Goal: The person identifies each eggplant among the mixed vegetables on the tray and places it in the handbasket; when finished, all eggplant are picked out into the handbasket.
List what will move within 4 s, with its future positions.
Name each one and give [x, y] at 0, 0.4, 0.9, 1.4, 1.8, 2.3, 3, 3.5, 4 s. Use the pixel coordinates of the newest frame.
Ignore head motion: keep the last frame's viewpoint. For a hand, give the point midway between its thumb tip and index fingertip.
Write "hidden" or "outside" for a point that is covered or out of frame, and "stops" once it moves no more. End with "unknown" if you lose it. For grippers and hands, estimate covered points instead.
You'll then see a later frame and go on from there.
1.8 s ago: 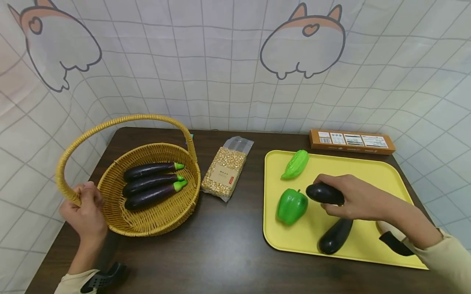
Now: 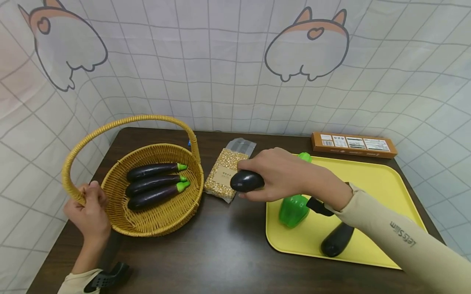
dark purple eggplant: [252, 181] [224, 185] [197, 190] [158, 196] [142, 196] [138, 199] [146, 207] [150, 217] [157, 212]
right hand: [244, 187] [218, 190] [192, 194] [159, 198] [142, 200] [137, 204] [146, 208] [152, 211] [157, 204]

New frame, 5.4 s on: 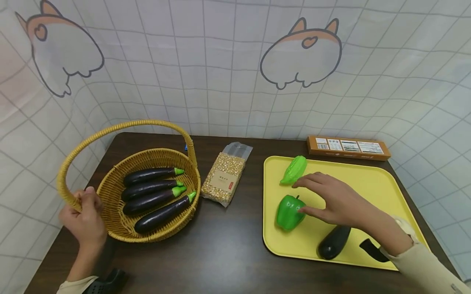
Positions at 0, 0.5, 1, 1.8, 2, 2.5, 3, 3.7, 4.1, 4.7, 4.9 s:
dark purple eggplant: [336, 239] [336, 239] [336, 239] [336, 239] [333, 238] [322, 237] [306, 237] [276, 222] [257, 214] [230, 214] [219, 213]
right hand: [293, 198] [311, 221] [321, 245] [315, 242] [314, 241] [306, 243] [293, 242] [269, 229] [257, 223] [229, 221] [219, 217]

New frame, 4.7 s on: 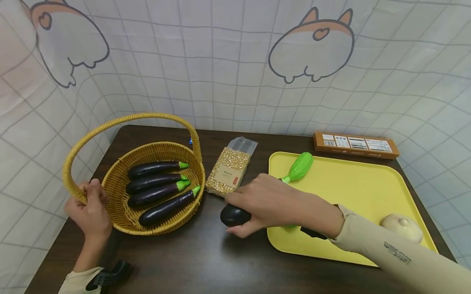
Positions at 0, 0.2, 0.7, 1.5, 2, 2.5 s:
dark purple eggplant: [241, 214] [230, 212] [195, 201] [145, 185] [142, 196] hidden
right hand: [234, 217] [224, 214] [192, 205] [145, 191] [138, 201] unknown

